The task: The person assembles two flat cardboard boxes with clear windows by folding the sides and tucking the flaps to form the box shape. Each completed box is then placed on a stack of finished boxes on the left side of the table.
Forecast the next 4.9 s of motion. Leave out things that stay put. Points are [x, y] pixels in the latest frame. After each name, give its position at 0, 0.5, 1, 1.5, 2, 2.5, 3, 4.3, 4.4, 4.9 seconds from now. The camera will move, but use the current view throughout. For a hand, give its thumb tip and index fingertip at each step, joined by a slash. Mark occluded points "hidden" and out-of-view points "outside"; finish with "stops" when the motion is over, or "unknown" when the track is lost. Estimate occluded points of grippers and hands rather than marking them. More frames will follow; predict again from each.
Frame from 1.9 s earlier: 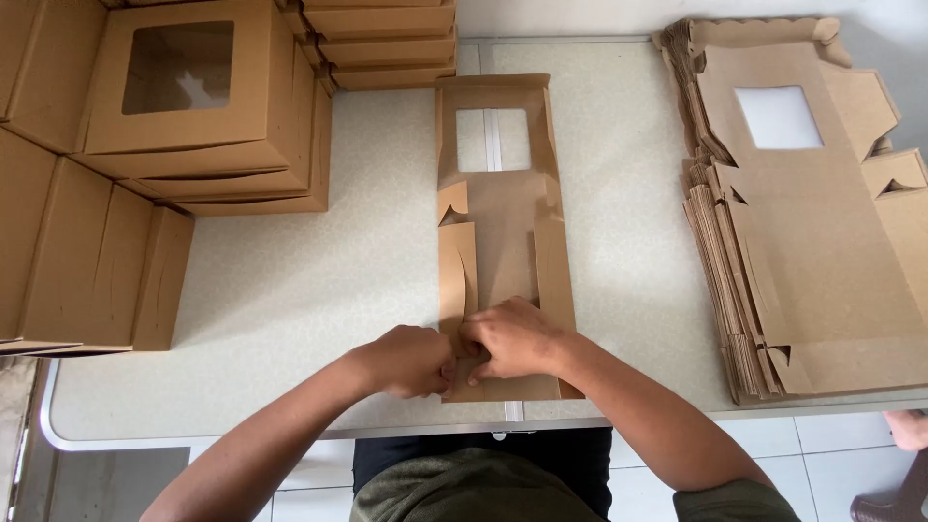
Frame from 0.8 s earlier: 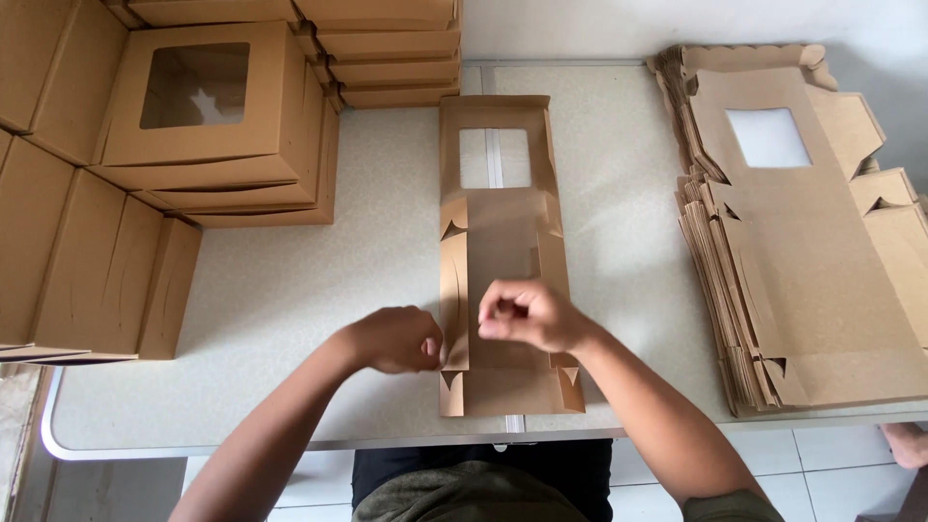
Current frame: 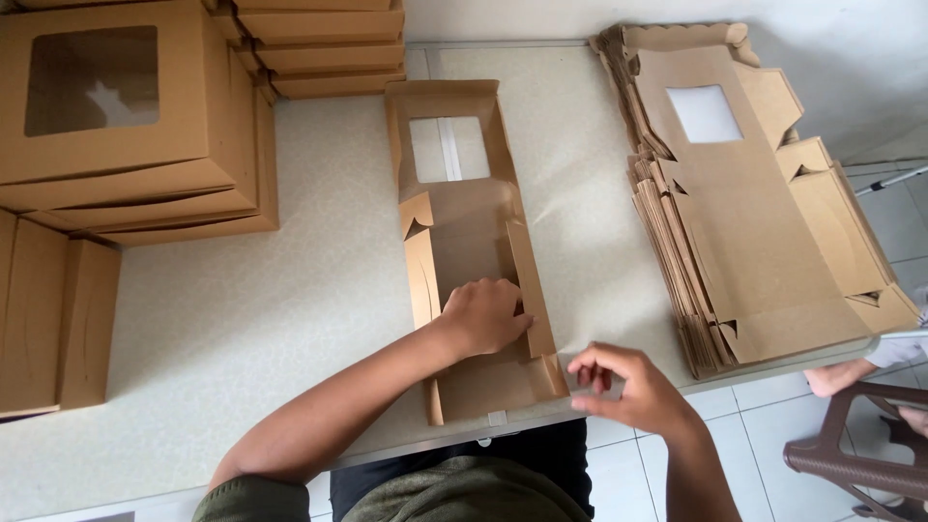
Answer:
brown cardboard box with clear window: [470, 249] [473, 247] [476, 245] [472, 242] [477, 236] [477, 233] [468, 225] stops
left hand: [531, 318]/[505, 329] [533, 315]/[522, 321] [541, 318]/[539, 325] [543, 328]/[535, 339] [454, 280]/[473, 261] [444, 302]/[457, 273] [433, 305]/[446, 277] [448, 340]/[424, 289] [449, 341]/[423, 288] [424, 318]/[416, 285]
right hand: [573, 406]/[570, 380] [562, 386]/[566, 366] [570, 354]/[565, 337] [556, 327]/[546, 299] [568, 310]/[548, 288] [410, 403]/[460, 387] [432, 356]/[461, 375] [544, 299]/[537, 309] [537, 291]/[540, 309] [558, 243]/[542, 245]

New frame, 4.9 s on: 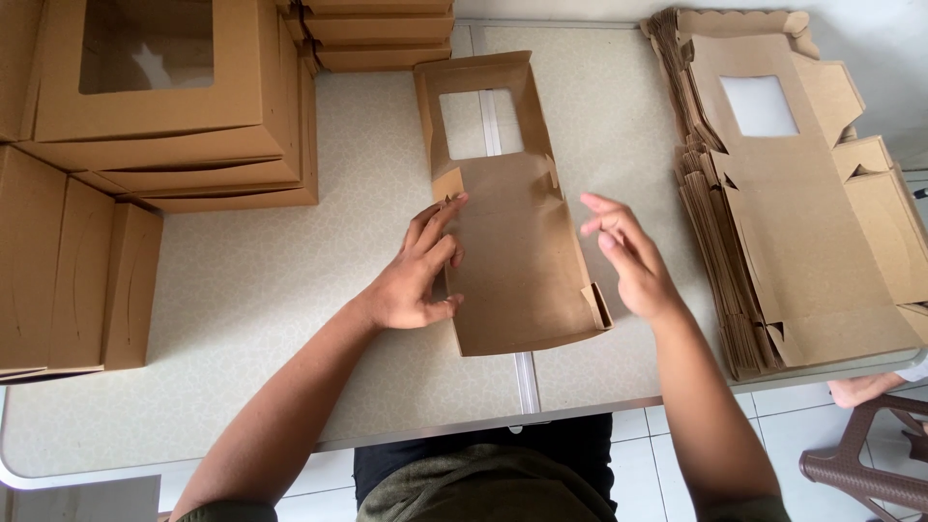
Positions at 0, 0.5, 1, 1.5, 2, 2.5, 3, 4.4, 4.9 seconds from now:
brown cardboard box with clear window: [506, 209] [460, 225] [450, 234] [446, 233] [439, 236] [436, 232] [450, 235] [497, 225] [504, 230]
left hand: [460, 302]/[454, 269] [399, 278]/[411, 259] [464, 341]/[493, 309] [462, 330]/[496, 287] [411, 246]/[402, 194] [395, 240]/[379, 212] [366, 206]/[364, 184] [440, 247]/[451, 235] [449, 264]/[463, 265]
right hand: [604, 233]/[585, 234] [541, 218]/[525, 164] [504, 243]/[499, 199] [502, 238]/[487, 235] [507, 250]/[492, 265] [513, 259]/[494, 273] [525, 243]/[512, 259] [561, 196]/[540, 209] [560, 199]/[538, 210]

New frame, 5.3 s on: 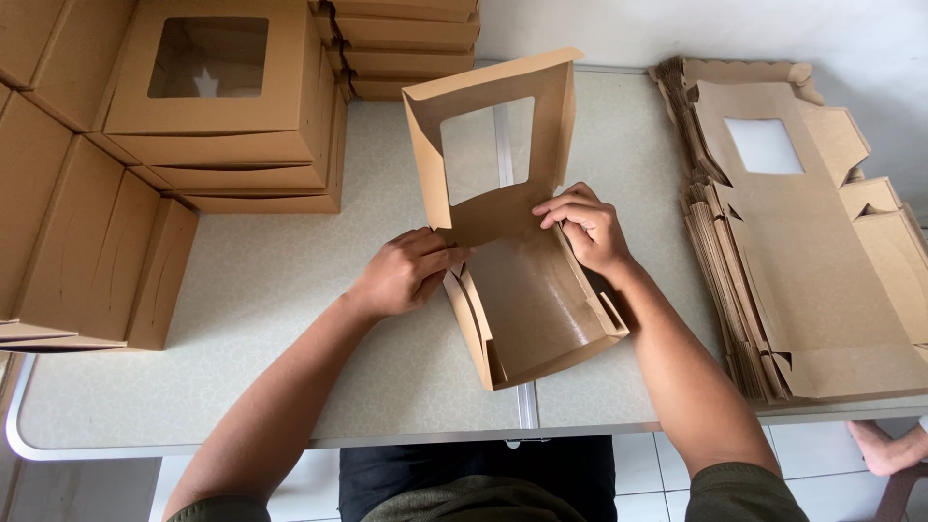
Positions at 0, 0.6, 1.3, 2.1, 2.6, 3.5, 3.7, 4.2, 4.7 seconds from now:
brown cardboard box with clear window: [508, 239] [524, 251] [502, 237] [471, 222] [462, 210] [475, 238] [474, 237] [476, 242] [488, 231]
left hand: [450, 263]/[465, 258] [454, 290]/[480, 288] [460, 291]/[446, 274] [398, 231]/[417, 211] [385, 207]/[407, 186] [417, 230]/[391, 179] [406, 220]/[399, 179] [412, 226]/[404, 183] [414, 228]/[408, 183]
right hand: [564, 218]/[543, 228] [564, 220]/[543, 231] [561, 219]/[546, 235] [547, 227]/[525, 234] [544, 237]/[509, 242] [546, 230]/[589, 174] [560, 225]/[592, 180] [555, 238]/[576, 183] [577, 216]/[592, 176]

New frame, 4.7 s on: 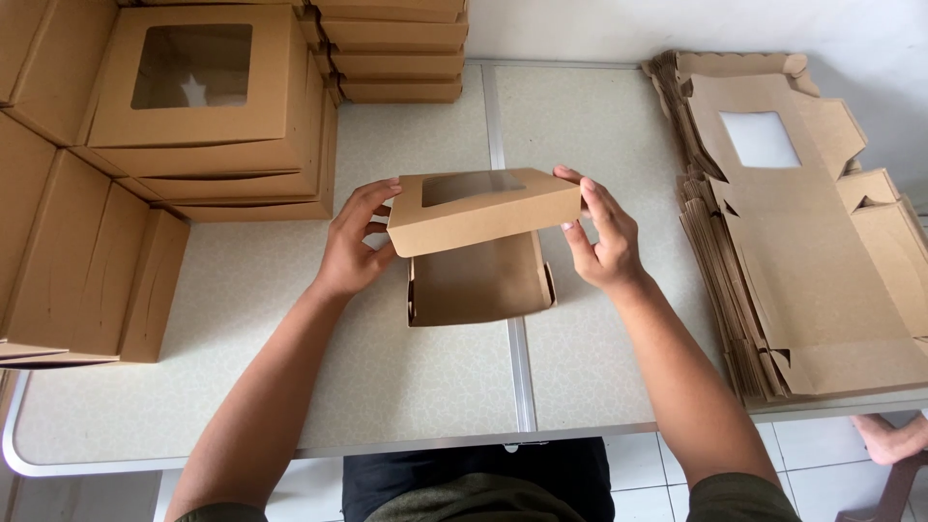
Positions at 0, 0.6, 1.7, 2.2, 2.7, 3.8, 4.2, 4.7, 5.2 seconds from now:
brown cardboard box with clear window: [478, 235] [491, 219] [490, 214] [487, 205] [483, 207] [477, 197] [465, 191] stops
left hand: [405, 233]/[397, 188] [428, 256]/[407, 191] [424, 240]/[425, 206] [461, 295]/[430, 197] [461, 285]/[428, 203] [447, 290]/[440, 206] [425, 275]/[425, 198] [403, 253]/[413, 195] [410, 248]/[425, 206]
right hand: [569, 218]/[582, 177] [576, 205]/[591, 193] [574, 200]/[577, 188] [567, 202]/[571, 188] [566, 204]/[571, 189] [559, 216]/[563, 193] [549, 243]/[543, 200] [516, 255]/[518, 222] [516, 249]/[512, 223]

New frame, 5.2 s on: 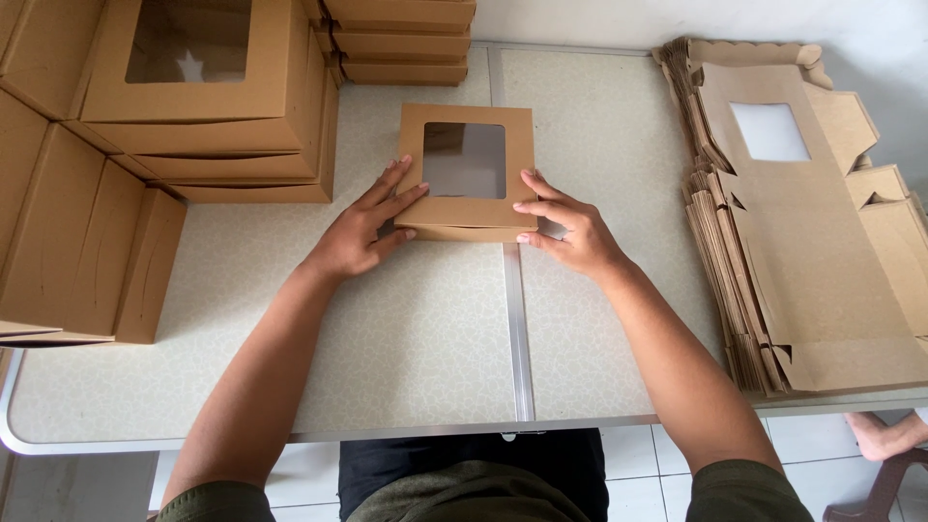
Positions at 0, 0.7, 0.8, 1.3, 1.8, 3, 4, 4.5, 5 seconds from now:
brown cardboard box with clear window: [465, 173] [472, 164] [475, 170] [478, 200] [479, 202] [442, 195] [231, 69] [145, 54] [165, 39]
left hand: [413, 235]/[429, 192] [423, 225]/[410, 168] [427, 233]/[389, 149] [399, 222]/[410, 177] [405, 225]/[408, 183] [364, 214]/[374, 180] [361, 186]/[404, 202] [372, 185]/[392, 228] [370, 188]/[393, 224]
right hand: [520, 238]/[517, 212] [526, 224]/[556, 164] [532, 220]/[590, 141] [536, 230]/[552, 174] [539, 237]/[555, 172] [525, 172]/[550, 111] [314, 53]/[330, 50] [231, 109]/[225, 25] [222, 119]/[210, 32]

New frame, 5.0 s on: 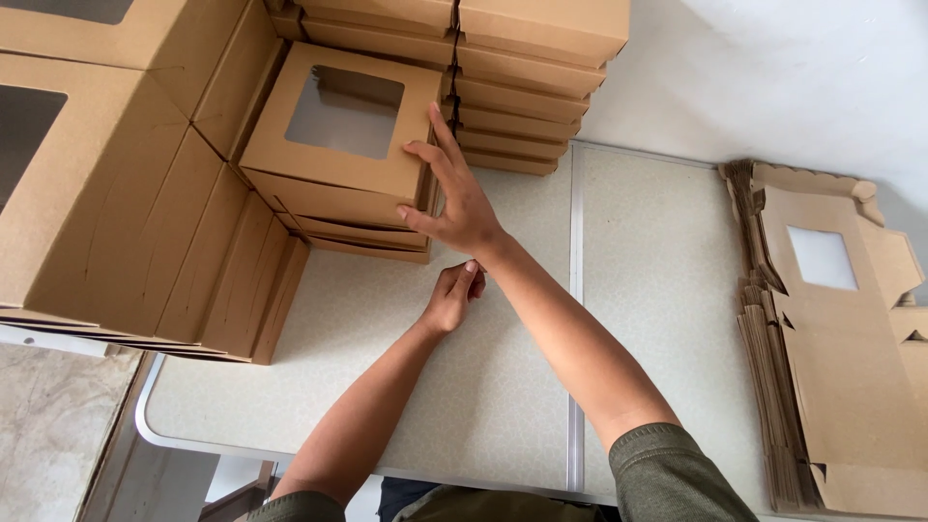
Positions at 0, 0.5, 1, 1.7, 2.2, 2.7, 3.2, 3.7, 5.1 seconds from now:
flat cardboard box blank with window: [854, 345] [854, 345] [854, 345] [851, 353] [766, 323] [637, 309] [587, 331] [569, 350] [549, 343]
left hand: [471, 260]/[483, 292] [469, 260]/[496, 275] [475, 264]/[498, 275] [476, 262]/[498, 276] [478, 264]/[499, 277] [490, 272]/[506, 280] [525, 333]/[531, 300] [507, 356]/[517, 321] [533, 219]/[524, 178]
right hand: [393, 211]/[400, 150] [400, 196]/[405, 132] [692, 266]/[727, 236] [763, 377]/[787, 371] [674, 362]/[687, 360] [547, 357]/[570, 330] [512, 390]/[506, 363] [595, 263]/[592, 239] [585, 237]/[589, 183]

